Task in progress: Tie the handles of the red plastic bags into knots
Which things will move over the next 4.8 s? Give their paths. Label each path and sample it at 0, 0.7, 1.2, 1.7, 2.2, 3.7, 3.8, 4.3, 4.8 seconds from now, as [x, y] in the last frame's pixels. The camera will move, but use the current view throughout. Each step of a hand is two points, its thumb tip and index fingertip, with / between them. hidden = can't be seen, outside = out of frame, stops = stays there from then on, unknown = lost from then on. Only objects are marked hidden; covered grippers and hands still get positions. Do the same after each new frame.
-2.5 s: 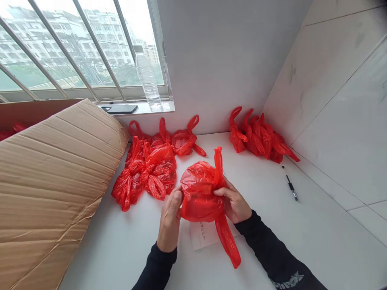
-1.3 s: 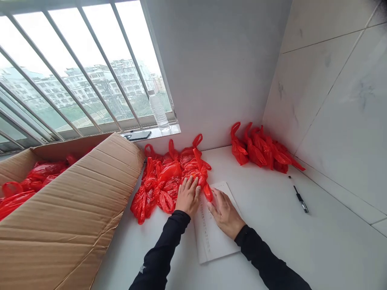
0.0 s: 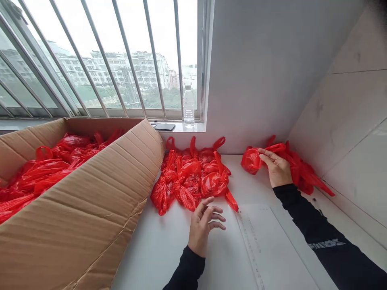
red plastic bag: [257, 185] [237, 230] [238, 242] [246, 229] [249, 232] [248, 239] [248, 239] [247, 233] [242, 219]
left hand: [213, 206]/[217, 202] [221, 207]/[218, 195] [226, 212]/[223, 202] [223, 209]/[226, 198] [231, 214]/[227, 199] [226, 209]/[227, 201] [226, 209]/[226, 201] [232, 215]/[229, 205] [234, 214]/[232, 204]

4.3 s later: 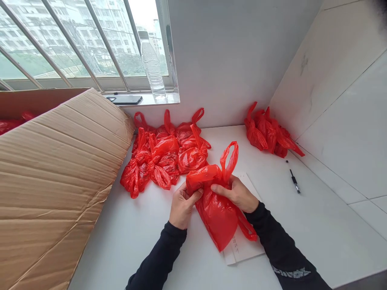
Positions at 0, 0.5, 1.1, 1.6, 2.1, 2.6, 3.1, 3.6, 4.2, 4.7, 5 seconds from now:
red plastic bag: [215, 205] [211, 194] [209, 190] [211, 187] [196, 187] [193, 182] [191, 181] [188, 178] [189, 180] [197, 195] [182, 212]
left hand: [203, 189]/[202, 180] [205, 189]/[204, 179] [209, 198]/[203, 176] [208, 193]/[204, 176] [200, 188]/[200, 179] [192, 191]/[189, 170] [192, 195]/[188, 173] [191, 193]/[184, 170] [188, 193]/[186, 170] [185, 187]/[192, 180] [179, 199]/[182, 196]
right hand: [213, 185]/[209, 179] [217, 179]/[212, 172] [217, 182]/[215, 170] [220, 178]/[219, 168] [208, 197]/[197, 186] [211, 184]/[209, 171] [212, 187]/[208, 170] [210, 195]/[206, 168] [211, 186]/[212, 190] [218, 174]/[208, 170] [209, 183]/[204, 178]

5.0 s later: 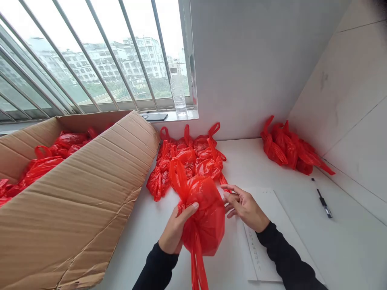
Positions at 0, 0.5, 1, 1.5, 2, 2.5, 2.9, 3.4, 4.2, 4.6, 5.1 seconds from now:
red plastic bag: [202, 213] [154, 206] [163, 207] [154, 214] [150, 213] stops
red plastic bag: [273, 148] [273, 148] [273, 148] [273, 148] [273, 148] [273, 148] [273, 144] [250, 150] [221, 205] stops
left hand: [198, 203]/[201, 202] [158, 210]/[157, 202] [166, 211]/[157, 189] [165, 214]/[162, 196] [201, 211]/[201, 192] [210, 194]/[215, 188] [209, 197]/[217, 191] [207, 191]/[213, 187] [210, 191]/[218, 191] [216, 195]/[219, 195] [220, 196]/[222, 190]
right hand: [226, 193]/[221, 187] [223, 196]/[219, 194] [222, 197]/[218, 195] [223, 196]/[219, 194] [256, 173]/[252, 172] [267, 167]/[273, 157] [264, 159]/[268, 151] [256, 152]/[256, 140] [232, 182]/[229, 182] [236, 184]/[233, 184] [233, 188]/[231, 185]

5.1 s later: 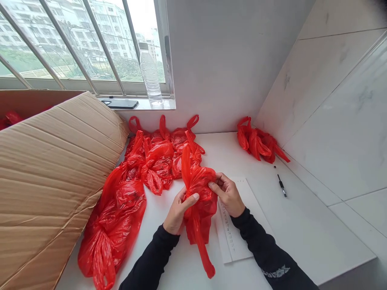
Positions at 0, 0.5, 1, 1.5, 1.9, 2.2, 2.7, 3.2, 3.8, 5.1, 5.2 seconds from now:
red plastic bag: [200, 201] [201, 204] [203, 201] [199, 197] [193, 183] [208, 182] [210, 186] [205, 188] [211, 187] [200, 189] [201, 189]
left hand: [197, 193]/[200, 186] [202, 195]/[202, 193] [194, 190]/[198, 185] [190, 188]/[191, 182] [186, 189]/[181, 174] [192, 193]/[198, 181] [206, 203]/[196, 177] [203, 202]/[193, 176] [200, 197]/[195, 178] [199, 196]/[192, 178] [205, 200]/[193, 176]
right hand: [210, 183]/[208, 181] [209, 187]/[209, 184] [213, 182]/[210, 177] [208, 190]/[206, 176] [212, 183]/[212, 170] [210, 184]/[208, 173] [217, 183]/[213, 175] [216, 186]/[211, 172] [219, 180]/[216, 172] [212, 188]/[207, 175] [212, 188]/[208, 175]

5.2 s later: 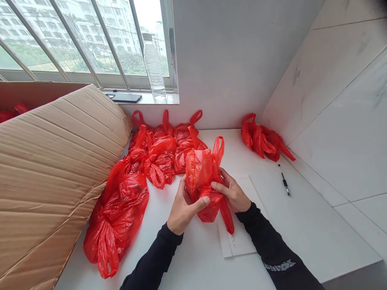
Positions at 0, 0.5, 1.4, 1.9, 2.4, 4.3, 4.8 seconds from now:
red plastic bag: [204, 184] [212, 183] [201, 193] [211, 191] [217, 199] hidden [153, 205]
red plastic bag: [249, 135] [249, 135] [249, 135] [249, 135] [249, 135] [251, 127] [211, 176]
left hand: [207, 195]/[195, 171] [199, 190]/[191, 173] [194, 185]/[194, 178] [210, 207]/[202, 173] [209, 210]/[207, 178] unknown
right hand: [214, 183]/[211, 170] [217, 178]/[214, 168] [215, 177]/[211, 170] [222, 171]/[219, 167] [224, 172]/[221, 170] [241, 137]/[241, 131] [248, 147]/[239, 137]

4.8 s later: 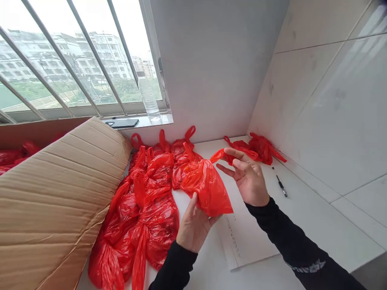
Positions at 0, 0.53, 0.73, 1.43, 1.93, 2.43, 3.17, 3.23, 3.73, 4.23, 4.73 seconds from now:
red plastic bag: [207, 188] [196, 187] [195, 187] [204, 193] [205, 191] [197, 184] [215, 184] [215, 185] [196, 181] [196, 186] [194, 186]
left hand: [197, 192]/[209, 189] [193, 197]/[190, 186] [186, 194]/[185, 186] [183, 193]/[187, 188] [187, 195]/[191, 190] [195, 204]/[191, 190] [201, 197]/[214, 206] [201, 197]/[212, 200] [195, 198]/[185, 189] [191, 196]/[187, 192] [188, 196]/[183, 193]
right hand: [234, 158]/[227, 150] [213, 189]/[213, 190] [215, 186]/[213, 187] [219, 187]/[215, 185] [220, 185]/[217, 183] [214, 195]/[217, 188] [228, 180]/[219, 182] [226, 181]/[218, 182] [219, 189]/[208, 183] [212, 197]/[208, 188] [211, 205]/[206, 193]

